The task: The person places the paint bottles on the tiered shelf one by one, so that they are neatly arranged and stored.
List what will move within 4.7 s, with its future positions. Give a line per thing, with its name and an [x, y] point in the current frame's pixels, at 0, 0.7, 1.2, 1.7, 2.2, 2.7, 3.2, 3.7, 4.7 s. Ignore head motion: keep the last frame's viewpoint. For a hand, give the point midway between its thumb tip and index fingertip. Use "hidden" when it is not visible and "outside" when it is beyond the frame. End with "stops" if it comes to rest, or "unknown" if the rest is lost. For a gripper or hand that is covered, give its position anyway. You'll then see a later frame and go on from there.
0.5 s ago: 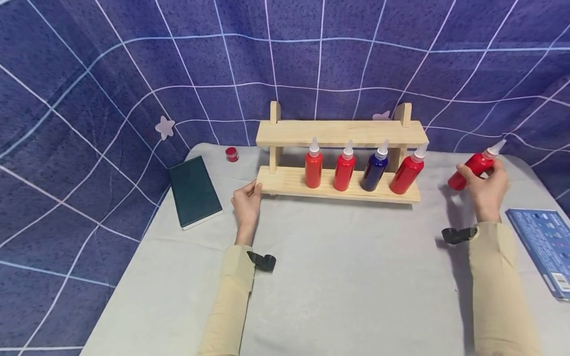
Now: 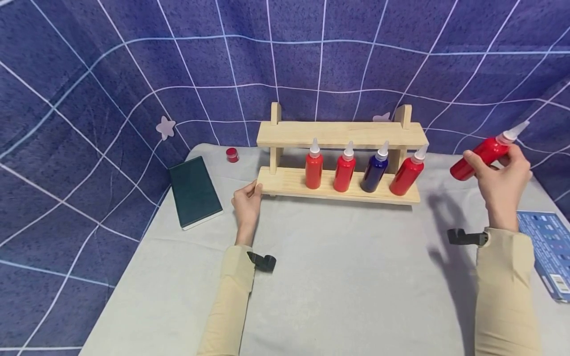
red paint bottle with white nozzle: [485, 154] [476, 143] [426, 145] [376, 159] [335, 169] [306, 175] [290, 173] [285, 168] [280, 166]
right hand: [471, 147] [457, 138] [406, 145] [358, 158] [320, 168] [292, 173] [277, 169] [273, 161] [270, 161]

